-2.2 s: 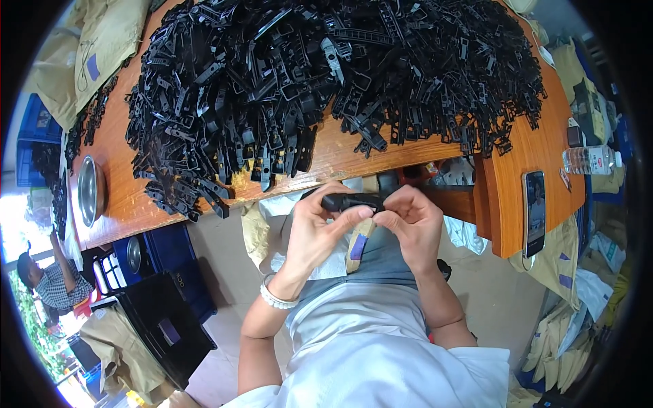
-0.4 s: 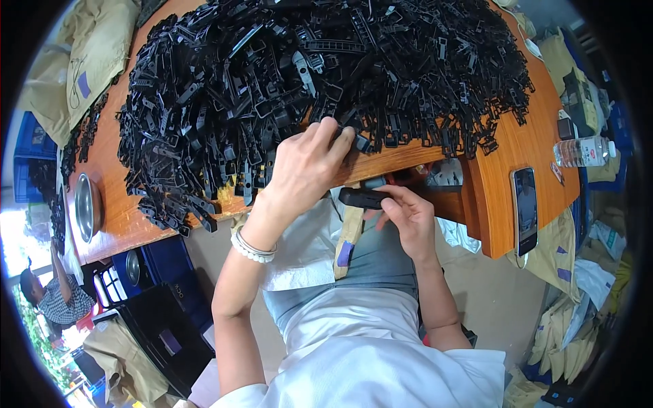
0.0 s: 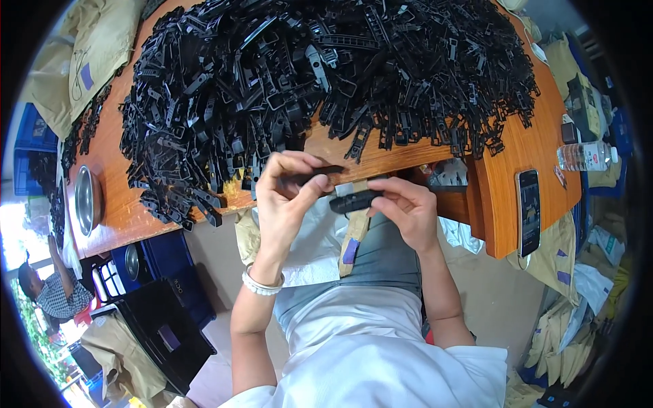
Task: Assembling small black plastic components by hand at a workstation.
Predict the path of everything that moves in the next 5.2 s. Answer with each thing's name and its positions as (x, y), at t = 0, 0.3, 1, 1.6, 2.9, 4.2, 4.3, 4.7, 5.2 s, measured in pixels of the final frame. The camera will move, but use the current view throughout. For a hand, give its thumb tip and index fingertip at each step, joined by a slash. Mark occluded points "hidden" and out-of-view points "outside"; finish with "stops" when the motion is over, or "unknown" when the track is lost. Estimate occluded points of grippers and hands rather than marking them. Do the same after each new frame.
black plastic clip assembly: (356, 201) (348, 210) (330, 228) hidden hidden hidden hidden hidden hidden
black plastic lever: (314, 174) (336, 187) hidden hidden hidden hidden hidden hidden hidden
black plastic clip assembly: hidden hidden hidden hidden (338, 194) (351, 187) (353, 190) (378, 181) (341, 174)
small black plastic insert: hidden hidden hidden hidden (392, 151) (378, 185) hidden hidden hidden
left hand: (322, 176)/(309, 170) (338, 208)/(334, 183) (334, 247)/(327, 215) (149, 138)/(145, 136) (341, 210)/(327, 179) (351, 201)/(342, 167) (351, 205)/(341, 169) (302, 125)/(291, 110) (299, 170)/(313, 181)
right hand: (377, 198)/(371, 181) (358, 217)/(356, 198) (346, 229)/(337, 208) (348, 216)/(338, 213) (405, 159)/(408, 157) (382, 187)/(382, 177) (376, 197)/(379, 185) (388, 185)/(382, 183) (355, 182)/(351, 176)

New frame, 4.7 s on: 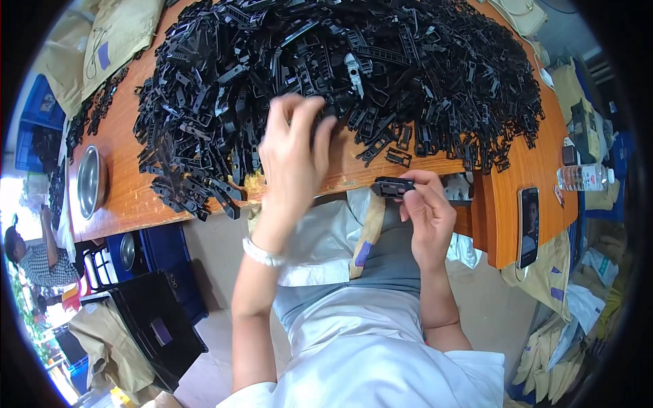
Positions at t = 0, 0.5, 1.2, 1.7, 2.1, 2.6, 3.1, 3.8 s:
black plastic clip assembly: (394, 188) (360, 178) (391, 176) (407, 176) (382, 199) (369, 209) (315, 219) hidden
black plastic lever: hidden hidden hidden (364, 97) (379, 180) hidden hidden hidden
small black plastic frame: (398, 157) (398, 157) (398, 157) (398, 157) (398, 157) (398, 157) (398, 157) (378, 186)
left hand: (332, 127)/(324, 112) (326, 169)/(336, 182) (396, 162)/(387, 163) (373, 102)/(376, 78) (365, 212)/(381, 160) (363, 228)/(363, 193) (174, 89)/(170, 86) (309, 201)/(309, 176)
right hand: (407, 191)/(400, 189) (377, 186)/(372, 180) (408, 185)/(403, 166) (427, 182)/(421, 167) (400, 204)/(400, 184) (384, 208)/(377, 189) (364, 223)/(354, 211) (391, 199)/(393, 189)

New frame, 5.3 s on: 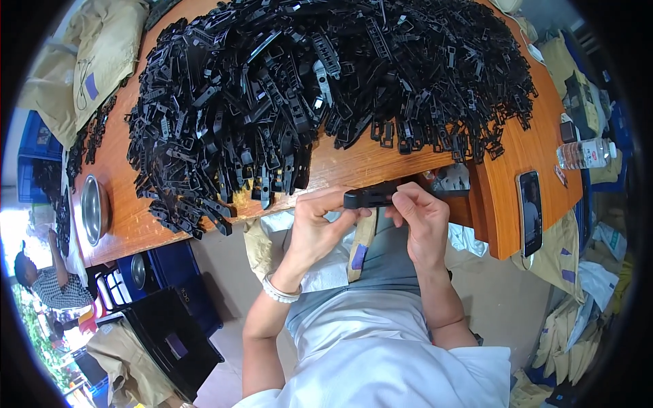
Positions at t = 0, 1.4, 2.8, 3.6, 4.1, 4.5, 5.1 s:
black plastic clip assembly: (369, 196) (370, 195) (340, 218) (328, 229) hidden hidden hidden
left hand: (361, 212)/(364, 200) (373, 47)/(382, 41) (340, 236)/(336, 193) (289, 210)/(289, 182) (180, 61)/(174, 68) (176, 70)/(175, 80) (296, 200)/(287, 173)
right hand: (394, 196)/(388, 200) (391, 200)/(383, 190) (353, 218)/(346, 191) (346, 226)/(343, 208) (352, 238)/(346, 229) (373, 216)/(368, 211) (378, 166)/(389, 153)

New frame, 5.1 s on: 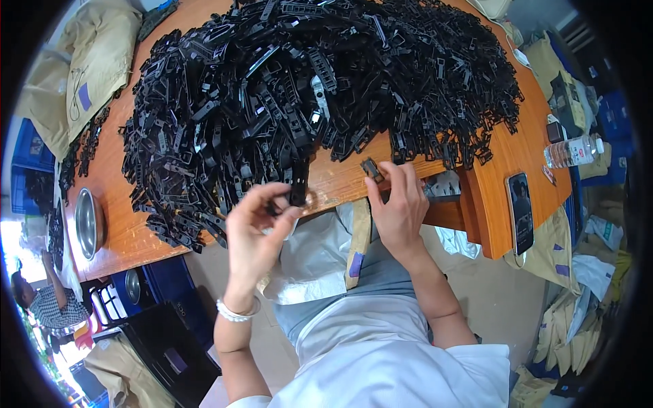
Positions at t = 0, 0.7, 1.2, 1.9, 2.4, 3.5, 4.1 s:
black plastic clip assembly: (296, 195) (336, 227) (366, 217) (340, 212) (325, 224) (326, 223) (323, 239)
left hand: (295, 212)/(285, 186) (336, 243)/(334, 214) (319, 218)/(314, 201) (307, 210)/(317, 212) (339, 227)/(336, 225) (302, 222)/(309, 201) (324, 256)/(318, 217)
right hand: (372, 176)/(382, 163) (355, 230)/(352, 226) (370, 230)/(374, 214) (359, 213)/(357, 212) (346, 219)/(346, 208) (343, 226)/(342, 210) (331, 237)/(331, 217)

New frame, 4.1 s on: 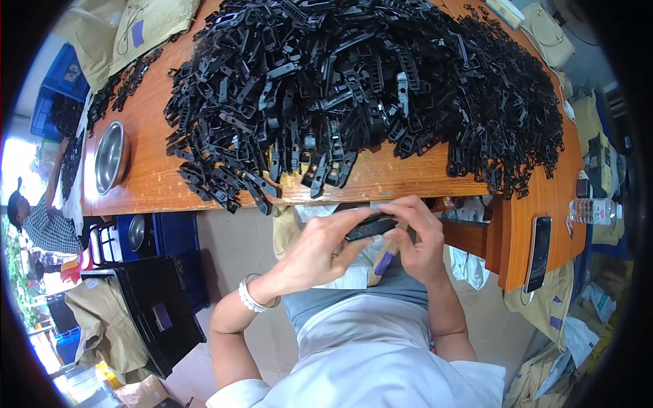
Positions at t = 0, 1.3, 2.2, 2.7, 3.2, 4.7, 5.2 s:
black plastic clip assembly: hidden (302, 125) (379, 218) (379, 238) (429, 225) (387, 209) (403, 205)
left hand: (367, 245)/(371, 206) (298, 122)/(310, 106) (384, 233)/(377, 183) (375, 220)/(402, 205) (417, 206)/(419, 206) (401, 217)/(394, 215) (307, 83)/(310, 79)
right hand: (381, 228)/(385, 209) (418, 184)/(429, 177) (415, 221)/(414, 216) (408, 231)/(399, 231) (443, 233)/(447, 222) (407, 217)/(409, 204) (423, 211)/(416, 197)

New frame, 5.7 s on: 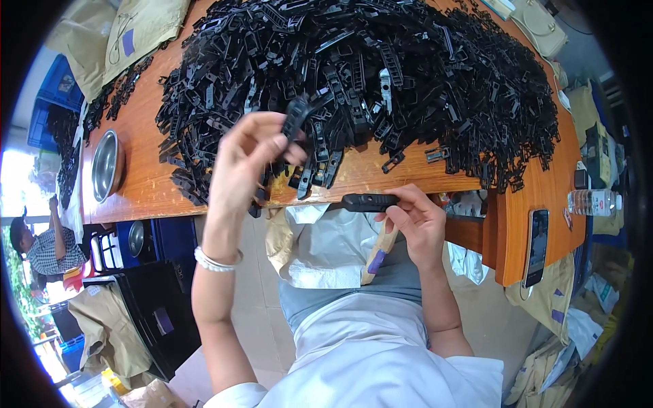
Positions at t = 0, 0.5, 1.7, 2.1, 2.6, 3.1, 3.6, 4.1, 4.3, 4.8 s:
black plastic clip assembly: (369, 202) (362, 210) (337, 227) hidden hidden hidden hidden hidden hidden hidden
black plastic lever: (294, 122) (359, 224) hidden hidden hidden hidden hidden hidden hidden hidden
black plastic clip assembly: hidden hidden hidden (254, 125) (338, 172) (358, 214) (356, 221) (374, 187) (361, 190) (340, 197)
small black plastic frame: (393, 162) (393, 162) (393, 162) (393, 162) (406, 172) hidden hidden hidden hidden hidden
left hand: (284, 137)/(285, 119) (348, 207)/(357, 203) (233, 100)/(224, 92) (249, 120)/(247, 119) (321, 161)/(343, 158) (368, 228)/(372, 198) (365, 226)/(374, 211) (313, 155)/(304, 158) (300, 173)/(300, 176) (352, 203)/(349, 208)
right hand: (391, 208)/(386, 192) (380, 229)/(378, 209) (377, 231)/(368, 221) (404, 174)/(408, 159) (406, 176)/(407, 164) (376, 202)/(376, 192) (369, 242)/(369, 221) (384, 198)/(383, 190) (374, 196)/(372, 190) (363, 206)/(368, 200)

